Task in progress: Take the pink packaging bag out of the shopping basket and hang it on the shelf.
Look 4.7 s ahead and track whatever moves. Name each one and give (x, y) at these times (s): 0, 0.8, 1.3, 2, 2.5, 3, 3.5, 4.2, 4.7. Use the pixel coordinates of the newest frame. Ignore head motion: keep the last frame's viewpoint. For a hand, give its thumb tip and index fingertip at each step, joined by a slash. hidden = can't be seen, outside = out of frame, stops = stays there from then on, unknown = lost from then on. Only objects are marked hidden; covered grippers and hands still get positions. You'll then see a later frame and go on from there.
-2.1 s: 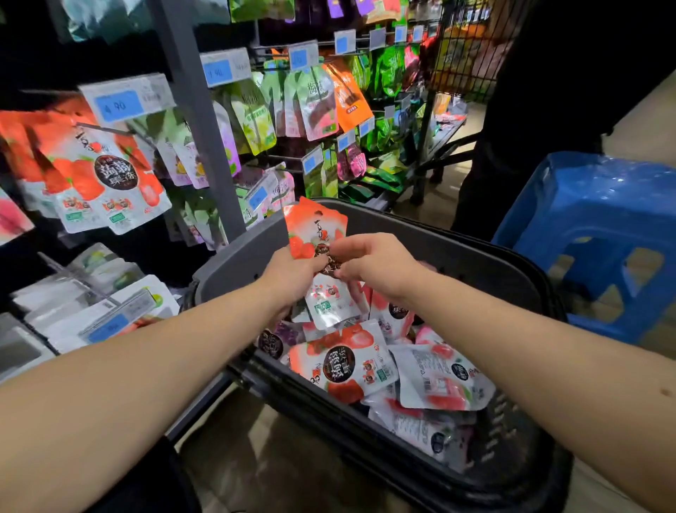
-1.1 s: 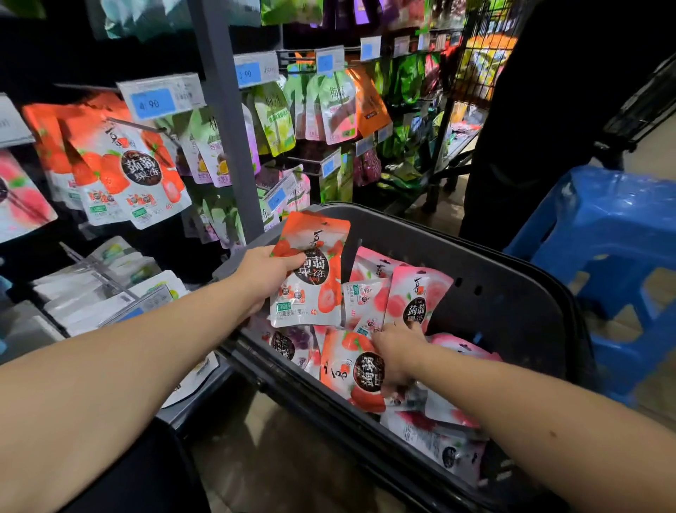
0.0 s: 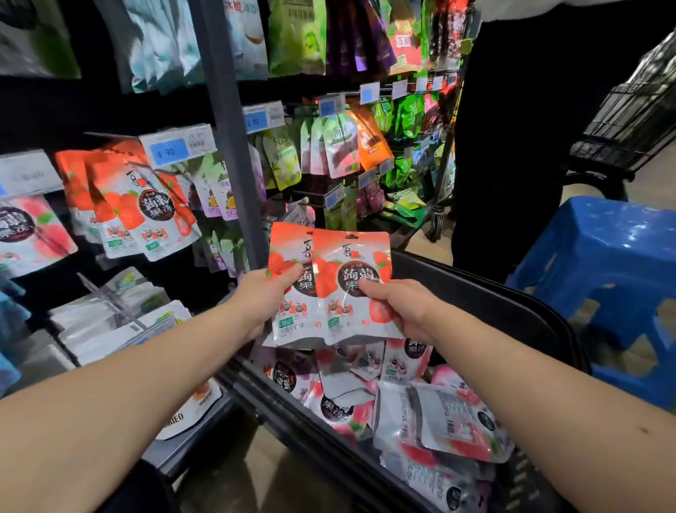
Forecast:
orange strawberry jelly pouch: (355, 286) (228, 292) (92, 329) (141, 255) (173, 221) (167, 223) (164, 219) (148, 205) (129, 194)
orange strawberry jelly pouch: (296, 286) (152, 306) (18, 336) (98, 280) (131, 277) (120, 276) (97, 269) (81, 264) (130, 263)
orange strawberry jelly pouch: hidden hidden hidden hidden (74, 272) (61, 270) (32, 266) (6, 265) (68, 267)
left hand: (303, 268)/(302, 276) (193, 296)/(203, 294) (73, 338)/(61, 328) (117, 292)/(117, 297) (98, 281)/(118, 297) (85, 279)/(108, 294) (57, 273)/(80, 296) (44, 272)/(65, 278) (93, 256)/(109, 271)
right hand: (359, 288)/(358, 299) (248, 288)/(245, 292) (100, 299)/(179, 289) (157, 294)/(176, 242) (177, 257)/(202, 211) (175, 252)/(199, 210) (178, 248)/(193, 204) (154, 234)/(166, 195) (124, 279)/(166, 232)

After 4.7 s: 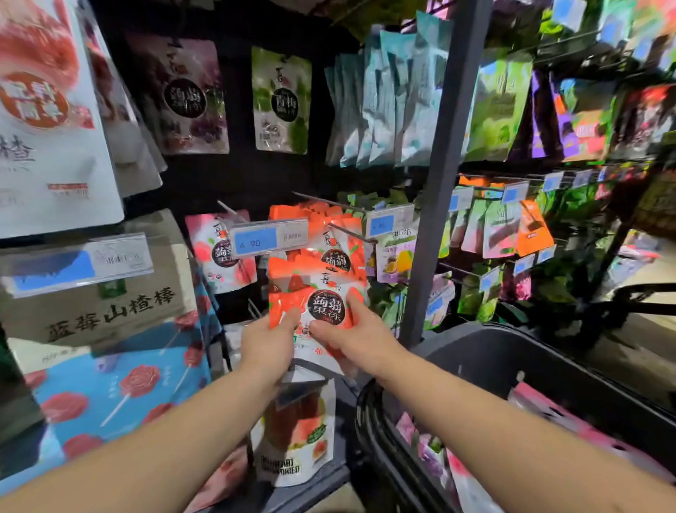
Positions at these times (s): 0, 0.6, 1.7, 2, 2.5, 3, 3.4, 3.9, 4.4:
orange strawberry jelly pouch: (322, 314) (363, 295) (343, 269) (339, 266) (344, 243) hidden hidden hidden hidden
orange strawberry jelly pouch: (280, 307) (313, 299) (278, 314) (284, 314) (320, 313) (369, 298) (370, 289) (365, 290) (349, 277)
left hand: (300, 302)/(305, 317) (327, 302)/(331, 310) (267, 305)/(272, 321) (272, 305)/(277, 313) (309, 299)/(312, 313) (367, 310)/(330, 256) (362, 299)/(344, 251) (359, 304)/(343, 256) (335, 300)/(342, 268)
right hand: (317, 328)/(349, 290) (356, 327)/(387, 268) (345, 297)/(360, 264) (343, 292)/(354, 245) (342, 293)/(350, 274) (376, 311)/(396, 263) (376, 302)/(395, 260) (367, 305)/(387, 264) (360, 304)/(362, 286)

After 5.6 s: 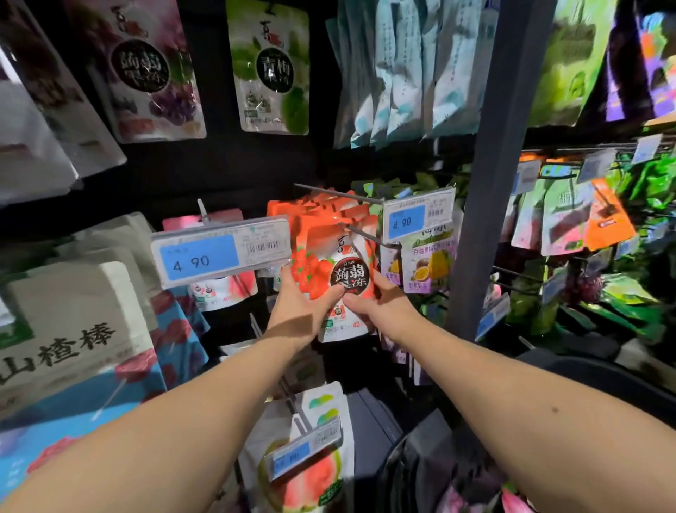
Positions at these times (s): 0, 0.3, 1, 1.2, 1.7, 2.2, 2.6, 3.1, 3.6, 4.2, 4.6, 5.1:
orange strawberry jelly pouch: (340, 279) (346, 281) (368, 288) stops
pink peach jelly pouch: hidden hidden hidden hidden outside outside outside outside outside outside outside (675, 510)
left hand: (343, 285)/(305, 265) (349, 293)/(287, 266) outside/(437, 488) outside outside outside outside outside outside outside outside outside
right hand: (348, 304)/(349, 282) (349, 309)/(363, 292) outside/(510, 470) outside outside outside outside outside outside outside outside outside

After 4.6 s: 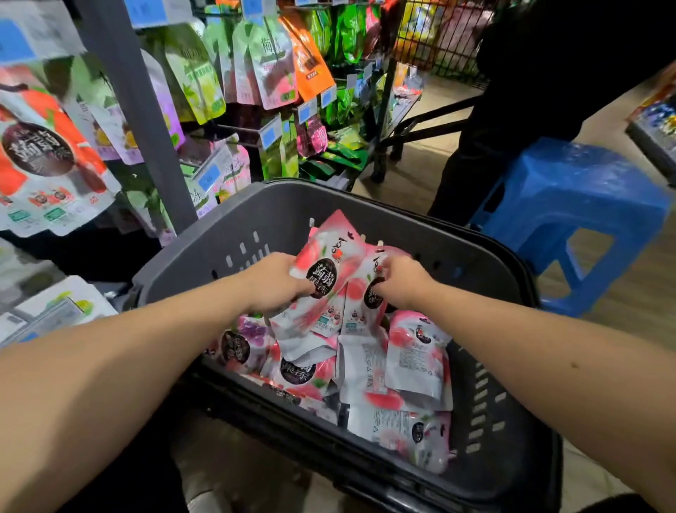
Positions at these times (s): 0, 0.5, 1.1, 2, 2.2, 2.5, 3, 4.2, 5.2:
pink peach jelly pouch: (319, 275) (307, 244) (293, 247) (270, 237) (267, 232) (254, 226) (265, 230) (177, 282) outside
pink peach jelly pouch: (369, 288) (367, 285) (356, 262) (305, 253) (304, 253) (287, 245) (290, 248) (211, 284) outside
pink peach jelly pouch: (333, 273) (333, 273) (343, 279) (356, 285) (354, 284) (347, 279) (353, 259) (305, 271) outside
left hand: (311, 290)/(302, 288) (296, 266)/(289, 263) (297, 256)/(289, 261) (299, 249)/(284, 259) (293, 250)/(283, 259) (279, 245)/(273, 251) (288, 246)/(276, 261) (244, 269)/(234, 294) outside
right hand: (384, 283)/(389, 283) (351, 291)/(378, 297) (357, 261)/(365, 274) (354, 297)/(370, 303) (343, 293)/(360, 299) (347, 281)/(357, 289) (367, 250)/(361, 265) (297, 271)/(292, 264) outside

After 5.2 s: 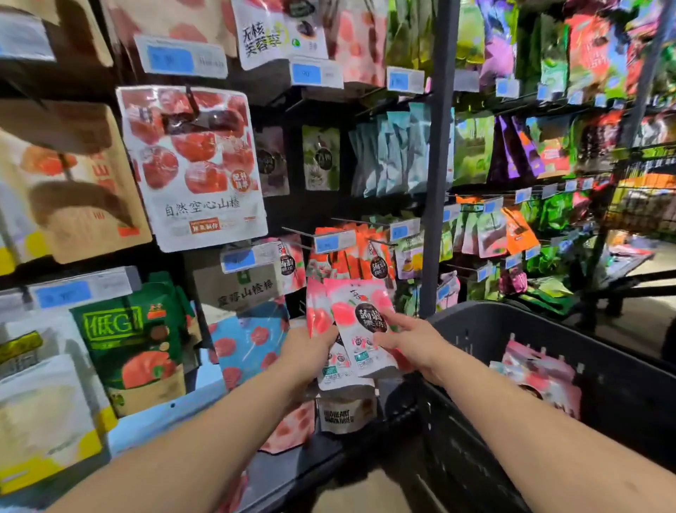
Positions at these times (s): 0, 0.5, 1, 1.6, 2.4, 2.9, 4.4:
pink peach jelly pouch: (317, 323) (304, 317) (295, 311) (298, 308) (300, 311) (266, 325) (298, 325)
pink peach jelly pouch: (332, 336) (319, 327) (314, 325) (316, 326) (316, 329) (289, 327) (335, 319)
pink peach jelly pouch: (361, 325) (350, 304) (345, 289) (340, 286) (338, 288) (320, 279) (311, 267)
left hand: (337, 328)/(327, 348) (317, 320)/(309, 339) (310, 313)/(308, 334) (313, 309)/(311, 329) (313, 315)/(309, 331) (281, 319)/(273, 342) (316, 309)/(313, 342)
right hand: (370, 341)/(376, 310) (354, 328)/(357, 296) (348, 306)/(356, 277) (345, 302)/(354, 274) (342, 315)/(351, 280) (319, 305)/(333, 281) (349, 337)/(345, 292)

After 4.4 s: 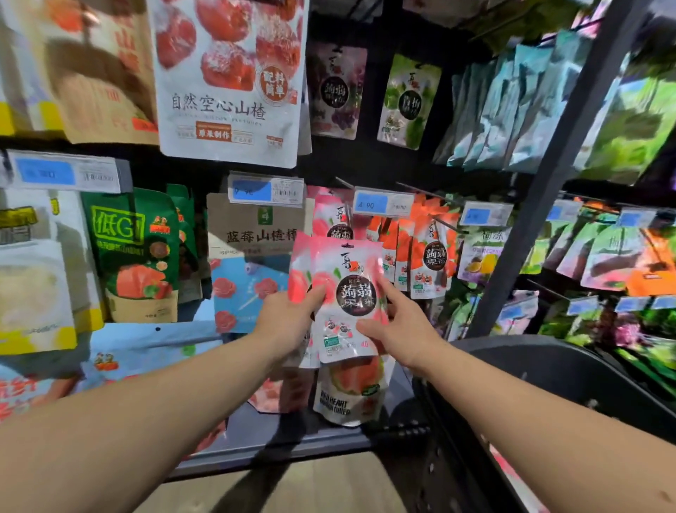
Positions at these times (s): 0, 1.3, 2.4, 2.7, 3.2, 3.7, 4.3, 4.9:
pink peach jelly pouch: (301, 291) (296, 301) (293, 300) (296, 286) (311, 285) (361, 297) (367, 280) (363, 266)
pink peach jelly pouch: (349, 298) (346, 272) (352, 264) (346, 250) (340, 237) (351, 211) stops
left hand: (327, 279)/(314, 316) (299, 285)/(290, 312) (298, 283)/(288, 312) (298, 271)/(287, 299) (313, 272)/(306, 295) (362, 308)/(354, 316) (351, 307)/(346, 276) (355, 287)/(330, 240)
right hand: (361, 326)/(376, 270) (365, 302)/(387, 255) (373, 292)/(399, 249) (358, 279)/(375, 254) (352, 260)/(372, 239) (376, 303)/(401, 258) (381, 290)/(407, 243) (376, 276)/(404, 228)

